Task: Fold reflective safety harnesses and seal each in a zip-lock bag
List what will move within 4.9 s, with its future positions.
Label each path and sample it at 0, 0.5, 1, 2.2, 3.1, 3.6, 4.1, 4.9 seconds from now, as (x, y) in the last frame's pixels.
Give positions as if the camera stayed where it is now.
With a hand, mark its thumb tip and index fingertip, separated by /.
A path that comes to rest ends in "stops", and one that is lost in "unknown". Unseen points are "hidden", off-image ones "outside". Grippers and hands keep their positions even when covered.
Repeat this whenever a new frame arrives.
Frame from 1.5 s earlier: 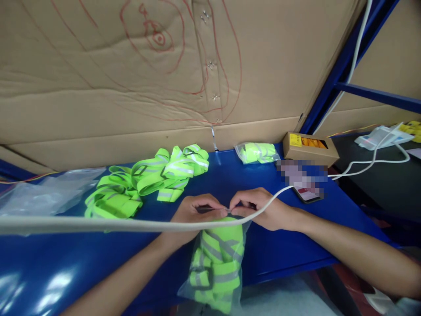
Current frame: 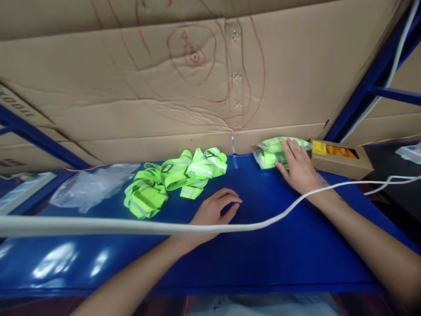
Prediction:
neon green reflective harness with black buckle: (197, 169) (201, 168) (200, 173) (210, 190) (224, 184) (216, 179) stops
left hand: (239, 205)/(244, 204) (195, 176)/(194, 162) (196, 179)/(201, 169) unknown
right hand: (276, 163)/(280, 143) (260, 188)/(253, 173) (256, 199)/(248, 190) (252, 205)/(249, 195) (266, 174)/(262, 176) (254, 201)/(243, 191) (253, 205)/(246, 188) (251, 210)/(245, 199)

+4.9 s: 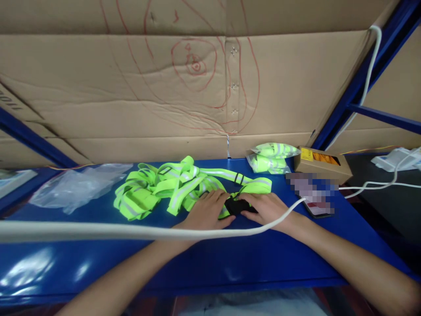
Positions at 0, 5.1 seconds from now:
neon green reflective harness with black buckle: (209, 183) (214, 191)
right hand: (243, 212)/(238, 201) (340, 134)/(347, 129)

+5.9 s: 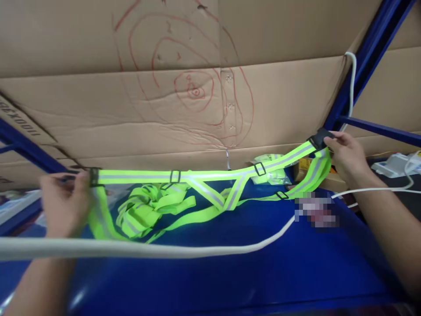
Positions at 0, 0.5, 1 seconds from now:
right hand: (323, 139)/(327, 136) (249, 191)/(242, 188) (249, 204)/(238, 206)

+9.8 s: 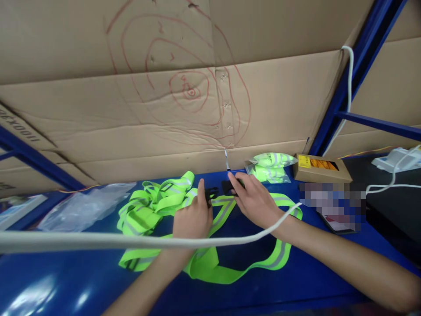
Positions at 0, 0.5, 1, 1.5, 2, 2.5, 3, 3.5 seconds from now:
neon green reflective harness with black buckle: (210, 237) (212, 238) (208, 241) (211, 243) (224, 231) (211, 227) (220, 211) (233, 190)
left hand: (207, 203)/(202, 181) (210, 207)/(207, 186) (217, 212)/(218, 191) (199, 204)/(211, 188) (209, 177)/(227, 154) (204, 150)/(218, 139) (230, 151)/(235, 140) (279, 140)/(271, 124)
right hand: (235, 192)/(228, 176) (235, 198)/(226, 184) (225, 212)/(217, 202) (224, 243)/(211, 191) (245, 213)/(226, 209) (227, 213)/(222, 205) (228, 199)/(225, 191) unknown

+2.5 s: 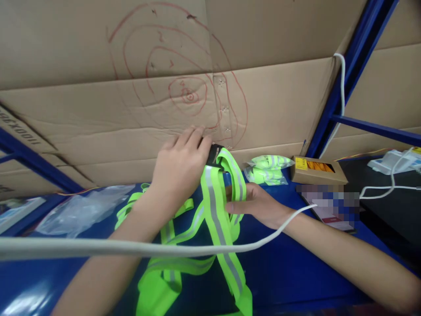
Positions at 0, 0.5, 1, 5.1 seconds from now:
neon green reflective harness with black buckle: (207, 228) (216, 212) (227, 191) (170, 213)
left hand: (202, 153)/(215, 142) (226, 154)/(231, 143) (270, 144)/(264, 129) unknown
right hand: (223, 215)/(219, 207) (224, 200)/(222, 193) unknown

